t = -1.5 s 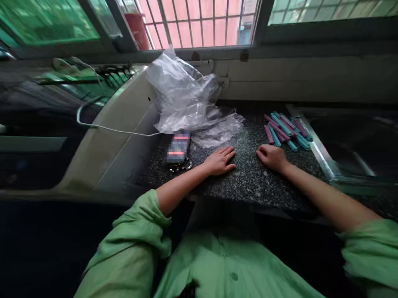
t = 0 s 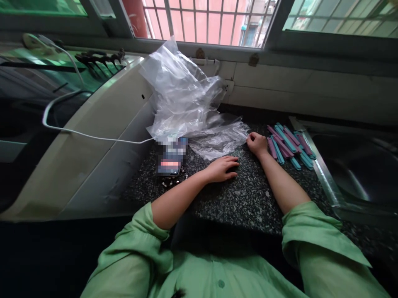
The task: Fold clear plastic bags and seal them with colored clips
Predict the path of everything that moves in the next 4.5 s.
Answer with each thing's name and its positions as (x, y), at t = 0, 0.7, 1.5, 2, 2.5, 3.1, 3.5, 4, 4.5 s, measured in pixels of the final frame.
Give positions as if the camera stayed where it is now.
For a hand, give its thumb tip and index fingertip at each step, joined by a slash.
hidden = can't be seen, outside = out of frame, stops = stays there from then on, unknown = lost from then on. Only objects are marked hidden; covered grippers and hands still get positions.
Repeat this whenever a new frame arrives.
small clear plastic bag: (236, 134) (245, 170) (245, 161) (250, 155) (250, 155) (248, 155) (249, 158) (253, 157) (250, 162)
left hand: (237, 174)/(240, 165) (236, 160)/(233, 164) (236, 154)/(230, 160) (236, 154)/(232, 156) (238, 160)/(233, 160) (237, 157)/(230, 163) (240, 158)/(230, 165) (239, 165)/(240, 161) (236, 161)/(236, 165)
right hand: (247, 136)/(246, 138) (260, 168)/(257, 171) (264, 168)/(258, 167) (261, 166)/(260, 169) (261, 165)/(260, 168) (255, 172)/(256, 166) (259, 169)/(259, 171) (262, 164)/(264, 170) (260, 168)/(259, 169)

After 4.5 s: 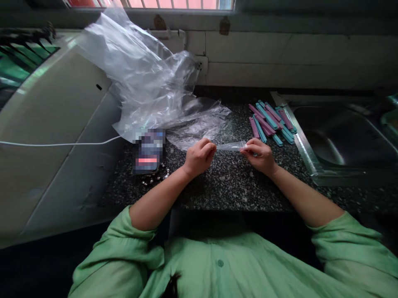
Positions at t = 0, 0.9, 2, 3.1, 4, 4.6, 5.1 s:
small clear plastic bag: (229, 147) (232, 154) (238, 160) (226, 143) (231, 168) (224, 164) (225, 165)
left hand: (215, 148)/(216, 152) (223, 155)/(221, 151) (226, 155)/(223, 160) (220, 143)/(215, 149) (228, 157)/(226, 157) (219, 149)/(218, 154) (221, 151)/(219, 154)
right hand: (240, 151)/(240, 152) (240, 151)/(238, 153) (238, 146)/(236, 144) (237, 147)/(238, 147) (233, 155)/(237, 157) (235, 150)/(238, 153) (235, 152)/(238, 156)

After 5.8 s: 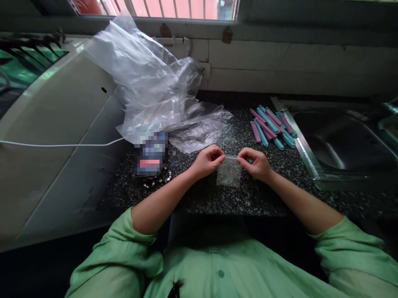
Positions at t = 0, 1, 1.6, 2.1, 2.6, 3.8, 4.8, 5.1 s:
small clear plastic bag: (229, 171) (231, 172) (231, 171) (225, 162) (220, 158) (217, 162) (217, 166) (217, 166)
pink sealing clip: (255, 132) (255, 132) (255, 132) (255, 132) (254, 132) (226, 151) stops
left hand: (224, 156)/(222, 160) (225, 157)/(223, 160) (228, 163)/(225, 166) (222, 156)/(219, 159) (217, 151)/(213, 155) (218, 151)/(216, 153) (221, 153)/(218, 155) (216, 156)/(218, 155)
right hand: (236, 158)/(239, 162) (236, 158)/(238, 162) (236, 158)/(237, 159) (240, 151)/(240, 152) (253, 139)/(258, 140) (241, 155)/(240, 162) (235, 160)/(235, 158) (236, 159)/(236, 158)

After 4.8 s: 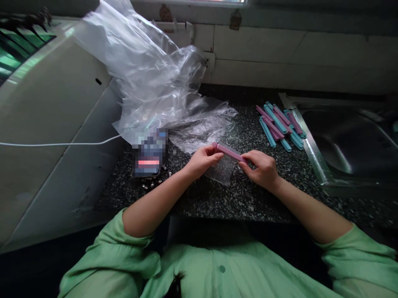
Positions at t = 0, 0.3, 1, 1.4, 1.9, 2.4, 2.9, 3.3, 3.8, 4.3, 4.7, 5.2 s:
pink sealing clip: (229, 152) (230, 153) (228, 156) (227, 154) (228, 154) (228, 153) (234, 152) (249, 154) (251, 153) (252, 150) (249, 152) (244, 156)
left hand: (225, 154)/(222, 156) (220, 157)/(222, 156) (220, 141)/(219, 157) (217, 141)/(217, 156) (217, 141)/(217, 154) (216, 139)/(215, 154) (210, 137)/(213, 150) (207, 137)/(210, 148) (209, 137)/(211, 147) (225, 151)/(221, 150) (228, 155)/(224, 153) (226, 151)/(219, 155)
right hand: (240, 162)/(241, 160) (241, 161)/(241, 160) (240, 163)/(238, 161) (240, 163)/(237, 161) (240, 161)/(238, 159) (241, 160)/(238, 157) (247, 156)/(246, 156) (249, 158)/(249, 155) (249, 156)/(248, 152) (249, 153)/(250, 150) (247, 155)/(248, 153) (243, 159)/(243, 157)

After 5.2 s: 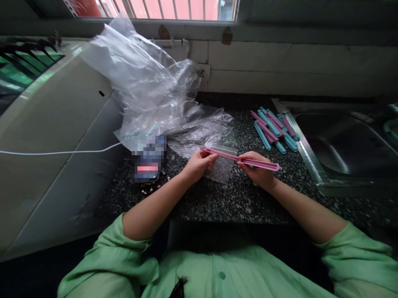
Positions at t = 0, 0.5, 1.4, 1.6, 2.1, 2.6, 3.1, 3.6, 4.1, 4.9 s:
pink sealing clip: (238, 159) (238, 159) (225, 155) (224, 156) (224, 155) (223, 156) (223, 155) (227, 157) stops
left hand: (221, 155)/(215, 159) (221, 154)/(216, 158) (222, 155)/(219, 159) (223, 156)/(220, 159) (225, 157)/(221, 159) (225, 158)/(221, 160) (225, 160)/(221, 161) (220, 152)/(216, 158) (225, 156)/(218, 163) (227, 160)/(221, 163)
right hand: (238, 162)/(238, 160) (240, 163)/(244, 159) (241, 163)/(240, 159) (242, 163)/(240, 159) (241, 163)/(238, 158) (240, 163)/(234, 158) (239, 162)/(233, 157) (239, 162)/(238, 148) (236, 165)/(238, 168) (235, 165)/(238, 165)

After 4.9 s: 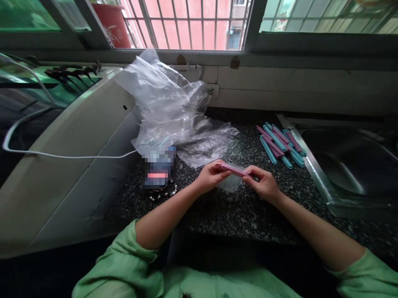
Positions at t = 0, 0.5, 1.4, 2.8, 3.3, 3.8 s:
small clear plastic bag: (229, 180) (228, 174) (240, 116) hidden hidden hidden
pink sealing clip: (233, 169) (232, 164) (247, 116) stops
large crinkled clear plastic bag: (207, 143) (207, 143) (207, 143) (207, 143) (200, 148) (207, 143)
left hand: (234, 172)/(228, 174) (230, 165)/(224, 165) (239, 122)/(236, 115) (221, 164)/(221, 157) (203, 151)/(201, 141) (210, 158)/(208, 151)
right hand: (241, 177)/(244, 177) (242, 173)/(243, 165) (246, 123)/(247, 125) (202, 116)/(202, 119) (175, 104)/(179, 107) (217, 126)/(223, 130)

